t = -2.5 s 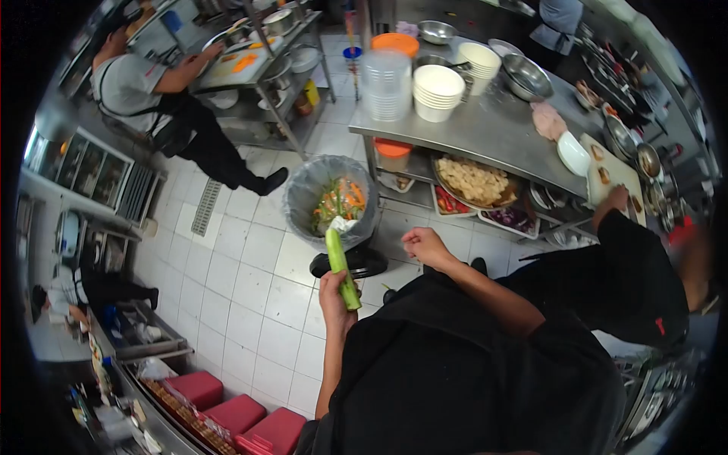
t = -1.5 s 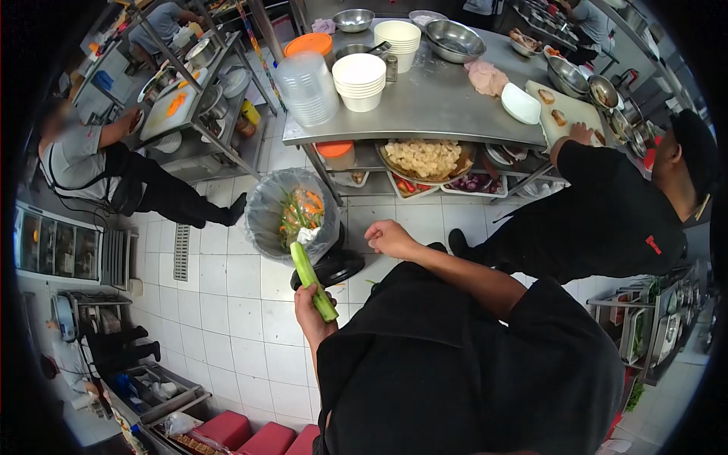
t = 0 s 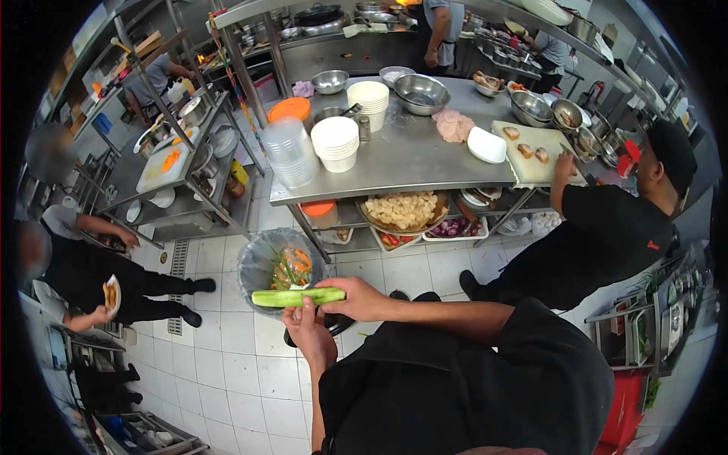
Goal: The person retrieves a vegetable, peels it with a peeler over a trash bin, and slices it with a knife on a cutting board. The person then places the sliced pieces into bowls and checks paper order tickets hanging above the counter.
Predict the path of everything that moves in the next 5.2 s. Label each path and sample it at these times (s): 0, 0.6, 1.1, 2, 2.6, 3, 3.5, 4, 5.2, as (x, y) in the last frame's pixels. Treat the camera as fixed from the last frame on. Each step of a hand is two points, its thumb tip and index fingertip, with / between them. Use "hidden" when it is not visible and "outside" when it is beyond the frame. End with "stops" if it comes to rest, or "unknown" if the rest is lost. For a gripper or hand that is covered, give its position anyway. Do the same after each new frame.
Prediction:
peeled green cucumber: (298, 298) (371, 283) (368, 238) (377, 219) (371, 241) (360, 248) stops
left hand: (304, 299)/(295, 298) (370, 298)/(357, 285) (381, 253)/(368, 250) (388, 232)/(376, 229) (377, 255)/(368, 252) (366, 261)/(357, 258) (364, 260)/(353, 255) stops
right hand: (325, 309)/(319, 289) (383, 282)/(372, 273) (401, 205)/(394, 205) (415, 195)/(410, 195) (394, 212)/(392, 213) (384, 218)/(381, 219) (383, 221)/(380, 220) (381, 222)/(379, 220) (389, 213)/(387, 210)

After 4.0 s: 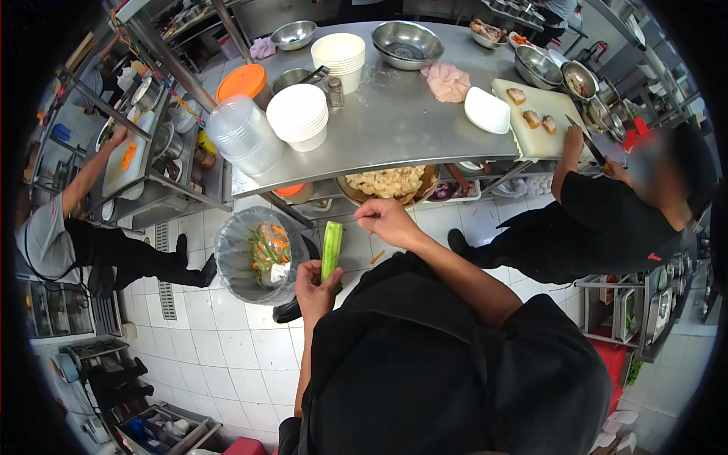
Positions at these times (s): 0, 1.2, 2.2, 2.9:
peeled green cucumber: (331, 253) (332, 251) (328, 253) (288, 266)
left hand: (338, 269)/(323, 265) (339, 268)/(323, 266) (337, 271)/(319, 270) (302, 278)/(286, 285)
right hand: (359, 222)/(357, 218) (370, 208)/(367, 204) (366, 212)/(361, 208) (290, 97)/(288, 93)

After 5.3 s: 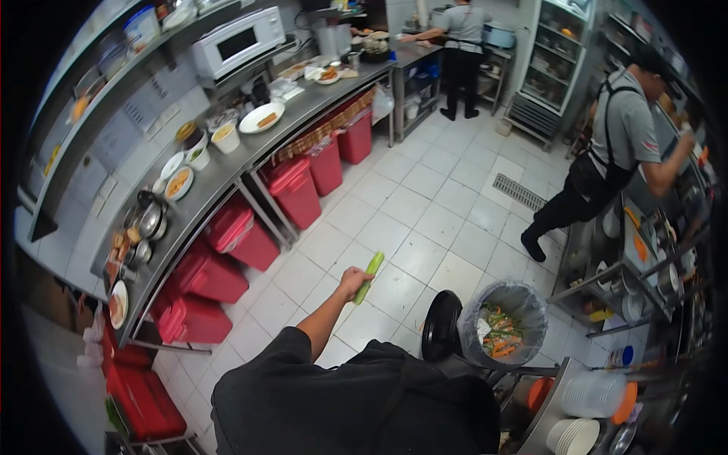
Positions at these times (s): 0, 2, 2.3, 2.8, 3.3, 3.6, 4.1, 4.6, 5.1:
peeled green cucumber: (367, 278) (515, 416) outside outside outside outside outside outside outside
left hand: (373, 276)/(365, 275) (512, 418)/(515, 418) outside/(497, 454) outside outside outside outside outside outside

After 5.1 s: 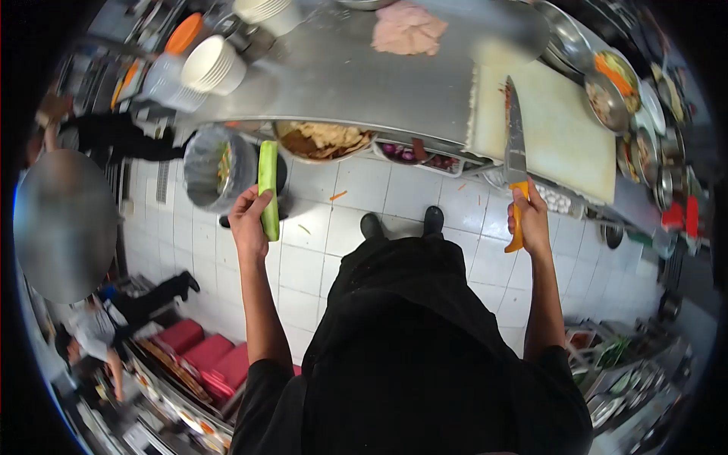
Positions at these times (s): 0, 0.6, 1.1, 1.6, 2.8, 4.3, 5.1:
peeled green cucumber: (268, 191) (262, 290) (271, 292) (301, 146) (499, 125) (506, 116) (495, 115)
chef's knife with orange handle: (516, 163) (278, 192) (266, 173) (420, 132) (553, 184) (551, 193) (591, 141)
left hand: (267, 192)/(265, 187) (259, 292)/(257, 291) (267, 293)/(265, 293) (297, 165)/(291, 156) (500, 134)/(503, 119) (513, 123)/(521, 115) (536, 126)/(543, 111)
right hand: (517, 191)/(524, 177) (282, 198)/(283, 189) (279, 186)/(272, 176) (435, 172)/(440, 154) (567, 216)/(568, 212) (565, 222)/(568, 218) (545, 135)/(557, 109)

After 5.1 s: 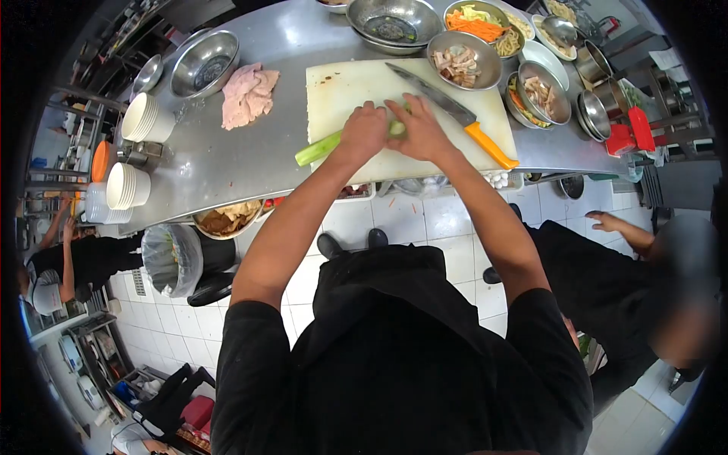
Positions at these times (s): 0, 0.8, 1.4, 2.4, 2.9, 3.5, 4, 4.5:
peeled green cucumber: (325, 146) (325, 146) (325, 146) (325, 146) (329, 146) (338, 151) (335, 147) (333, 129)
chef's knife with orange handle: (457, 111) (457, 111) (457, 111) (457, 111) (458, 122) (380, 169) (380, 178) (392, 185)
small handful of cucumber chunks: (396, 129) (439, 113) (571, 137) hidden hidden hidden hidden hidden
left hand: (376, 132)/(382, 112) (482, 77)/(476, 65) (526, 85)/(515, 84) (516, 111)/(503, 101) (322, 155)/(316, 139) (332, 170)/(324, 154) (323, 170)/(320, 153) (315, 135)/(325, 122)
right hand: (389, 136)/(392, 103) (445, 99)/(440, 93) (579, 139)/(573, 135) (534, 132)/(537, 130) (484, 153)/(478, 127) (401, 206)/(409, 189) (397, 216)/(405, 203) (415, 226)/(424, 209)

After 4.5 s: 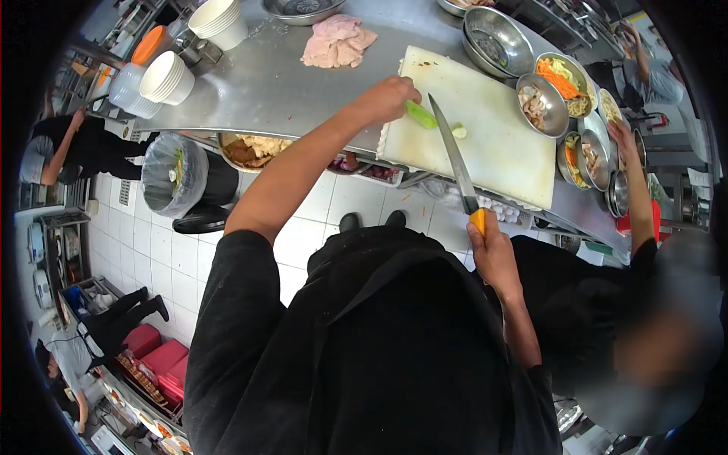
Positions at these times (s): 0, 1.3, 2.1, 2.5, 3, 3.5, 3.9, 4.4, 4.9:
peeled green cucumber: (414, 110) (420, 131) (420, 118) (421, 118) (422, 123) (425, 120) (422, 121) (422, 121) hidden
chef's knife with orange handle: (463, 182) (449, 185) (462, 191) (458, 187) (454, 185) (461, 181) (456, 185) (487, 174) (513, 149)
left hand: (402, 108)/(415, 101) (416, 145)/(417, 131) (411, 117)/(421, 109) (411, 126)/(419, 115) (420, 132)/(422, 120) (418, 117)/(424, 112) (417, 117)/(423, 113) (418, 124)/(426, 114) (430, 128)/(435, 110)
right hand: (473, 225)/(482, 214) (458, 228)/(467, 218) (469, 235)/(478, 223) (461, 229)/(470, 224) (456, 228)/(465, 220) (466, 227)/(476, 222) (463, 230)/(473, 224) (492, 220)/(501, 211) (465, 153)/(486, 129)

